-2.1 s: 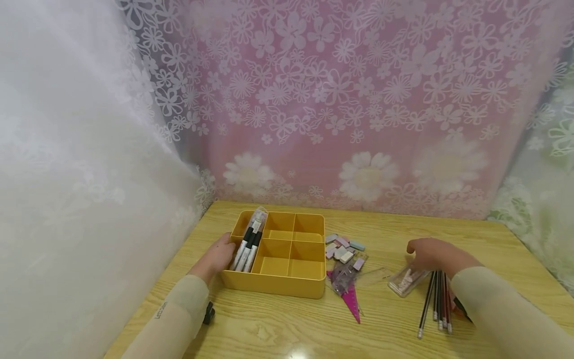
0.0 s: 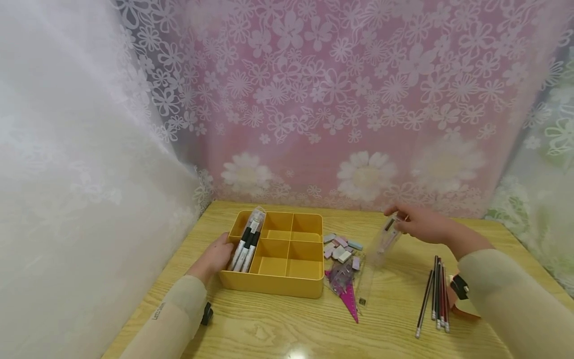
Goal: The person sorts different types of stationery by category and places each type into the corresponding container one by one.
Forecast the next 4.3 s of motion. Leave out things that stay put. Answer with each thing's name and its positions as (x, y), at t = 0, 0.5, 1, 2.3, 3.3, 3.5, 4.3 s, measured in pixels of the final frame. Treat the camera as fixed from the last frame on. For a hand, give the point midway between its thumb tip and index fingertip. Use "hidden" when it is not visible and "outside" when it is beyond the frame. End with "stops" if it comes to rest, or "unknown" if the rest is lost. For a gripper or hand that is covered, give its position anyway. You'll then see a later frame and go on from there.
clear plastic compass case: (384, 241) (350, 216) (313, 205) (258, 213) (257, 219) stops
right hand: (392, 220) (362, 195) (326, 186) (266, 198) (287, 204) (298, 206) (348, 219)

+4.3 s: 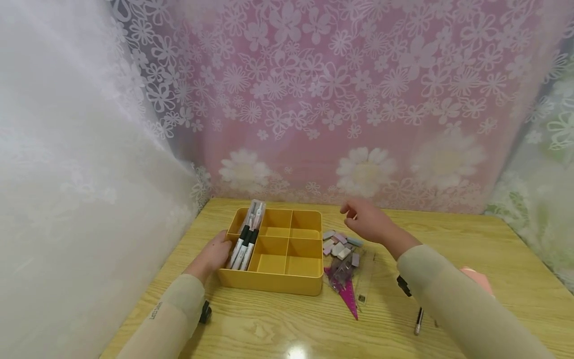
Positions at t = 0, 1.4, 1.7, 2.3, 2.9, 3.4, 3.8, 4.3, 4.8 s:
clear straight ruler: (366, 278) (366, 280) (366, 278) (366, 268) (352, 247) (334, 234) (304, 219) (283, 210) (270, 213)
right hand: (348, 217) (371, 263) (374, 261) (376, 241) (363, 218) (345, 201) (318, 190) (295, 187) (279, 199)

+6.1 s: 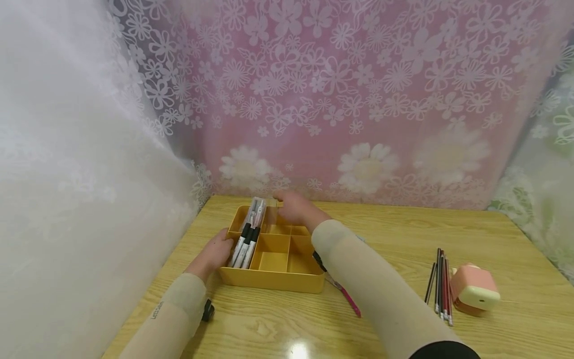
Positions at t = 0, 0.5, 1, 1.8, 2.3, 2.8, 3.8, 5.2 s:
clear straight ruler: (353, 263) (353, 263) (353, 263) (353, 263) (353, 262) (353, 262) (351, 254) (288, 198)
right hand: (282, 202) (297, 201) (322, 214) (360, 244) (367, 248) (372, 255) (373, 232) (304, 175)

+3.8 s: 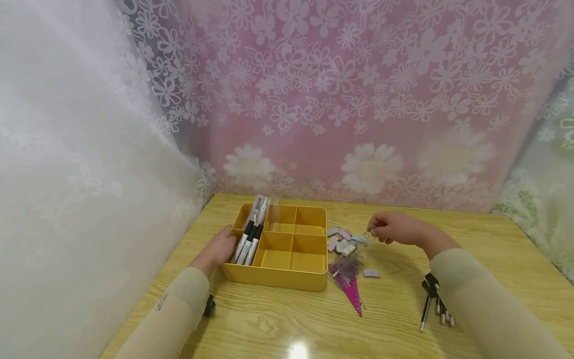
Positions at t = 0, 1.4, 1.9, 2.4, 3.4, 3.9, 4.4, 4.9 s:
clear straight ruler: (353, 253) (292, 197) (288, 209) (288, 213) stops
right hand: (376, 232) (308, 174) (298, 191) (298, 196) (306, 197) (337, 215) (354, 265) (356, 293)

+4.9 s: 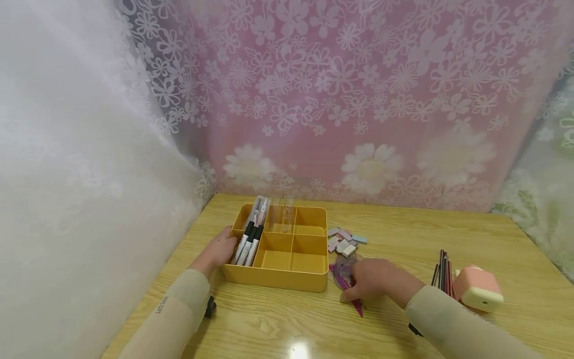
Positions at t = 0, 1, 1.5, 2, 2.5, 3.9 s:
magenta set square: (350, 288) (345, 281) (351, 279) (350, 282) (349, 258) (283, 213)
right hand: (357, 294) (367, 295) (370, 290) (375, 278) (362, 241) (295, 196)

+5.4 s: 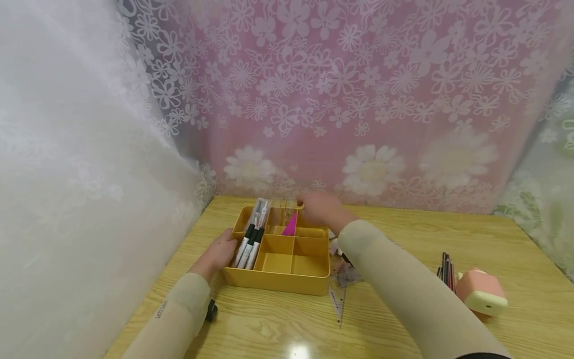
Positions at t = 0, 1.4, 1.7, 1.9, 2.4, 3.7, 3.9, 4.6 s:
clear gray protractor: (348, 276) (348, 276) (348, 276) (353, 272) (351, 274) (353, 261) (349, 250) (321, 215)
right hand: (307, 207) (361, 247) (367, 257) (365, 265) (362, 272) (365, 249) (364, 241) (337, 208)

